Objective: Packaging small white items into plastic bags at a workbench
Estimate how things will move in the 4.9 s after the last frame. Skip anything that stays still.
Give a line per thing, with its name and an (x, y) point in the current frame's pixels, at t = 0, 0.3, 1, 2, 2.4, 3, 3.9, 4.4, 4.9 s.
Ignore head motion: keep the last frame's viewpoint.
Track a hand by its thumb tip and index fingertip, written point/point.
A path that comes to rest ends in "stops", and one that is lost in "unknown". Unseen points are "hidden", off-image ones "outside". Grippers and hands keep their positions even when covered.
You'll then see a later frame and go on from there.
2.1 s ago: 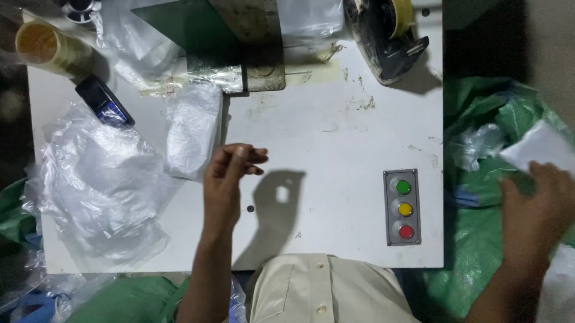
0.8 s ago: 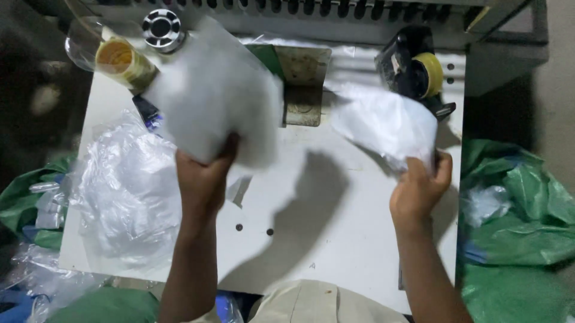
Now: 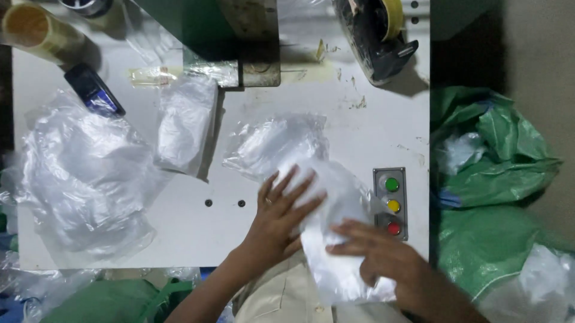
stack of small clear plastic bags: (337, 229) (320, 246) (299, 210) (287, 193) (281, 200) (279, 202) (264, 205) (255, 206) (315, 212)
clear outer packaging bag: hidden hidden hidden (138, 182) (168, 187) (183, 201) (191, 201) stops
clear outer packaging bag: hidden hidden hidden hidden (177, 190) (209, 200) (243, 189) (263, 207) (315, 212)
left hand: (316, 230)/(323, 194) (302, 250)/(278, 275) (285, 233)/(274, 217) (158, 189)/(151, 190) (193, 191)/(192, 192) (228, 203)/(207, 213) (242, 188)/(242, 195) (321, 230)/(310, 222) (308, 221)/(301, 195)
right hand: (357, 270)/(373, 288) (351, 248)/(359, 204) (317, 226)/(318, 207) (289, 207)/(300, 190) (281, 209)/(288, 196) (278, 213)/(282, 198) (263, 231)/(250, 205) (297, 229)/(288, 231) (394, 194)/(398, 174)

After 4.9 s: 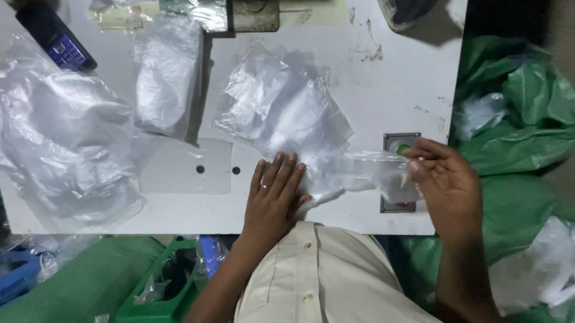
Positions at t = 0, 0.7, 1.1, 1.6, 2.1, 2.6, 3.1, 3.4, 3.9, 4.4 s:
stack of small clear plastic bags: (283, 106) (283, 106) (293, 113) (328, 195) (301, 223) (293, 230) (302, 170) (280, 186) (302, 158) (310, 134)
stack of small clear plastic bags: (319, 184) (339, 90) stops
clear outer packaging bag: (187, 166) (187, 166) (187, 166) (187, 166) (187, 166) (187, 166) (187, 166) (187, 166) (178, 162) (178, 175)
clear outer packaging bag: (319, 184) (343, 89) stops
single loose clear bag: (377, 172) (354, 75) (330, 83) (385, 69) hidden hidden hidden hidden hidden hidden
left hand: (311, 193)/(303, 165) (234, 161)/(232, 149) (291, 118)/(247, 114) (308, 223)/(295, 211) (266, 237)/(265, 259) (272, 274)/(262, 208) (275, 223)/(200, 186) (244, 210)/(245, 172) (230, 173)/(207, 179) (178, 177)/(185, 174)
right hand: (411, 166)/(417, 142) (366, 125)/(366, 83) (335, 137)/(335, 98) (385, 124)/(398, 96) (323, 213)/(313, 186) (309, 234)/(309, 244) (301, 183)/(310, 170) (275, 217)/(276, 190) (279, 172)/(288, 166) (296, 156)/(299, 135)

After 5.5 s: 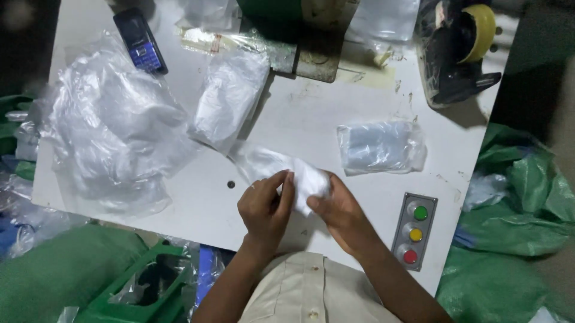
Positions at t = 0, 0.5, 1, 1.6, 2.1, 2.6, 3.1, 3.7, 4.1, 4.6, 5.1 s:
stack of small clear plastic bags: (292, 178) (301, 176) (295, 193) (289, 208) (299, 224) (302, 223) (313, 186) (353, 192) (563, 221) hidden hidden
stack of small clear plastic bags: (379, 148) (379, 148) (379, 148) (379, 148) (379, 148) (379, 148) (379, 148) (379, 148) (379, 148) (347, 154) (312, 181)
clear outer packaging bag: (265, 166) (302, 177) (296, 193) (290, 209) (299, 225) (300, 224) (311, 186) (351, 193) (566, 221) hidden hidden
clear outer packaging bag: (382, 148) (382, 148) (382, 148) (382, 148) (382, 148) (382, 148) (382, 148) (382, 148) (382, 148) (349, 152) (312, 181)
left hand: (290, 176)/(289, 174) (297, 194)/(286, 180) (292, 188)/(294, 169) (284, 192)/(280, 190) (287, 213)/(285, 209) (288, 216)/(283, 215) (316, 206)/(313, 207) (337, 215)/(344, 210) (348, 198)/(351, 199) (320, 205)/(324, 203) (306, 185)/(312, 165)
right hand: (307, 199)/(306, 173) (324, 184)/(334, 167) (302, 190)/(312, 161) (298, 233)/(300, 207) (305, 218)/(304, 206) (363, 168)/(364, 157) (480, 92)/(489, 113) (350, 201)/(357, 203) (553, 215)/outside (365, 156)/(389, 173) (318, 185)/(323, 167)

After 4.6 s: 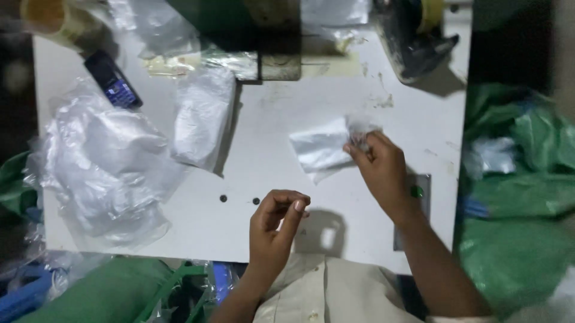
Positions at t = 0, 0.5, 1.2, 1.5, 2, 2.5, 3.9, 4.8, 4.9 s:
stack of small clear plastic bags: (328, 148) (301, 180) (304, 226) (303, 229) (280, 187) (298, 180) hidden hidden hidden
clear outer packaging bag: (331, 146) (301, 180) (304, 226) (303, 229) (281, 187) (298, 180) hidden hidden hidden
oblong bundle of clear bags: hidden hidden hidden hidden hidden hidden (309, 178) (358, 156) (358, 156)
left hand: (299, 204)/(304, 201) (293, 186)/(295, 165) (294, 219)/(289, 212) (291, 213)/(285, 204) (275, 212)/(271, 214) (304, 205)/(300, 208) (306, 197)/(303, 184) (188, 100)/(205, 91) (147, 72)/(165, 67)
right hand: (346, 147)/(372, 160) (303, 184)/(306, 165) (309, 220)/(311, 210) (308, 216)/(312, 208) (466, 54)/(484, 52) (443, 81)/(457, 95) (331, 174)/(345, 148) (379, 104)/(394, 76) (379, 62)/(388, 47)

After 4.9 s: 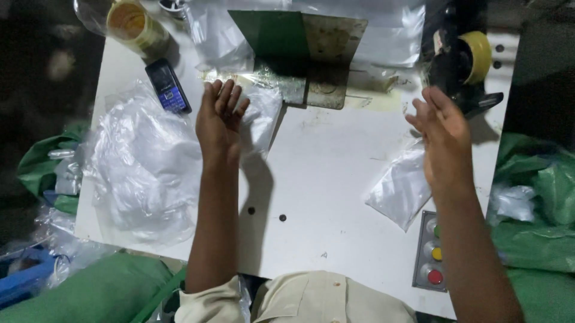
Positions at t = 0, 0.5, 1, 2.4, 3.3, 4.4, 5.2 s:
stack of small clear plastic bags: (220, 40) (235, 19) (151, 14) (287, 193) stops
stack of small clear plastic bags: (394, 38) (388, 35) (385, 52) (392, 215) (394, 231) (343, 284) (367, 212)
left hand: (209, 87)/(220, 83) (216, 3)/(216, 30) (178, 28)/(183, 26) (380, 223)/(377, 223) (375, 224)/(376, 214) (338, 296)/(331, 272) (217, 190)/(214, 190)
right hand: (425, 104)/(431, 90) (425, 16)/(409, 28) (392, 82)/(409, 68) (410, 201)/(393, 194) (415, 232)/(427, 192) (388, 283)/(351, 254) (349, 230)/(356, 202)

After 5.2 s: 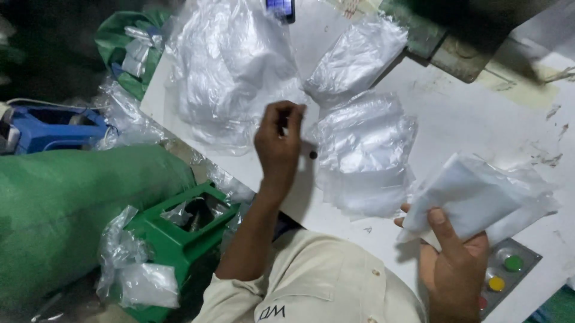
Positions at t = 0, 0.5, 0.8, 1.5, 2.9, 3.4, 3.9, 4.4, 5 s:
stack of small clear plastic bags: (364, 154) (364, 154) (364, 154) (364, 154) (369, 152) (380, 258) (394, 195) (421, 204) (375, 199)
stack of small clear plastic bags: (458, 202) (461, 200) (392, 187) (393, 230) (503, 197) stops
clear outer packaging bag: (279, 100) (295, 104) (352, 167) (398, 216) (503, 197) stops
clear outer packaging bag: hidden hidden hidden hidden hidden hidden hidden (278, 95) (309, 153)
left hand: (301, 110)/(297, 110) (290, 105)/(288, 102) (371, 170)/(370, 179) (400, 201)/(403, 202) (358, 148)/(330, 131) (352, 261)/(341, 269) (379, 213)/(378, 195) (291, 109)/(285, 110) (360, 188)/(356, 183)
right hand: (435, 212)/(449, 185) (441, 211)/(472, 186) (380, 199)/(392, 189) (405, 220)/(397, 210) (392, 181)/(410, 159) (406, 283)/(386, 253) (394, 221)/(398, 211) (409, 211)/(421, 187) (372, 210)/(382, 192)

